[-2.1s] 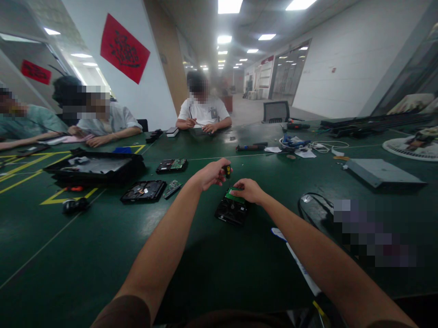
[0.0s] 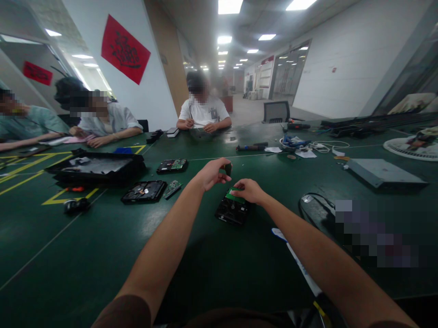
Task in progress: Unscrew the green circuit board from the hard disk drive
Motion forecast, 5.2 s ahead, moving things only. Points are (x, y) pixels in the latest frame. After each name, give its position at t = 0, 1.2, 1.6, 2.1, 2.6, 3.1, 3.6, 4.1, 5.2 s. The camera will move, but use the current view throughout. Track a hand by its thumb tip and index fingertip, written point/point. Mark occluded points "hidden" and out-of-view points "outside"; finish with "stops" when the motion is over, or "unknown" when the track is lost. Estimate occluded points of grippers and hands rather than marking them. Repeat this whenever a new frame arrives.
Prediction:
black and yellow screwdriver: (228, 170) (229, 169) (228, 169) (226, 170) (227, 170) (228, 169) (229, 169) (228, 165) (228, 160)
left hand: (230, 162)/(232, 165) (231, 160)/(233, 163) (228, 161)/(233, 165) (228, 161)/(231, 164) (230, 161)/(233, 164) (231, 160)/(233, 161) (236, 161)/(236, 166) (235, 163)/(233, 162) (235, 158)/(231, 156)
right hand: (231, 193)/(234, 189) (232, 193)/(234, 189) (231, 193)/(234, 188) (231, 193)/(234, 189) (231, 193)/(234, 189) (231, 193)/(234, 188) (231, 193)/(234, 188) (231, 192)/(234, 188) (232, 173)/(230, 163)

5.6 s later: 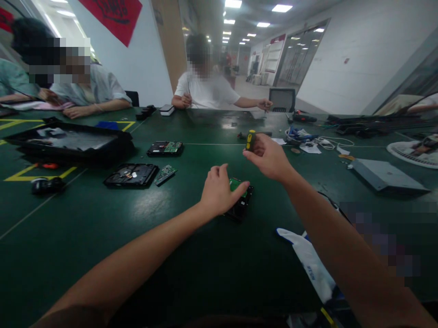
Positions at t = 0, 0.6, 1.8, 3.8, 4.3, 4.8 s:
black and yellow screwdriver: (250, 143) (257, 133) (247, 155) (262, 145) (263, 144) (220, 162)
hard drive with green circuit board: (237, 198) (237, 195) (229, 196) hidden hidden (19, 241)
left hand: (247, 181)/(231, 162) (242, 209)/(233, 177) (235, 209)/(231, 183) unknown
right hand: (243, 153)/(245, 140) (249, 140)/(256, 116) (244, 158)/(242, 152) (258, 147)/(257, 138) (259, 147)/(257, 139) (218, 167)/(215, 164)

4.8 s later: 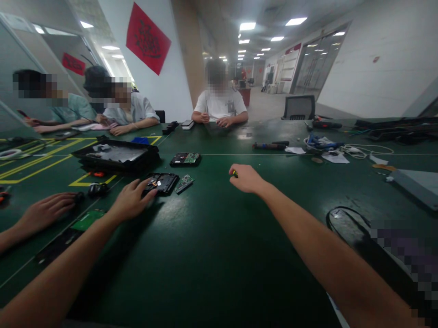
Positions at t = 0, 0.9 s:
black hard drive without board: (159, 184) (177, 184)
small loose circuit board: (184, 183) (198, 186)
left hand: (153, 190)/(148, 181) (187, 183)/(186, 176)
right hand: (232, 177)/(230, 175) (199, 194)/(198, 187)

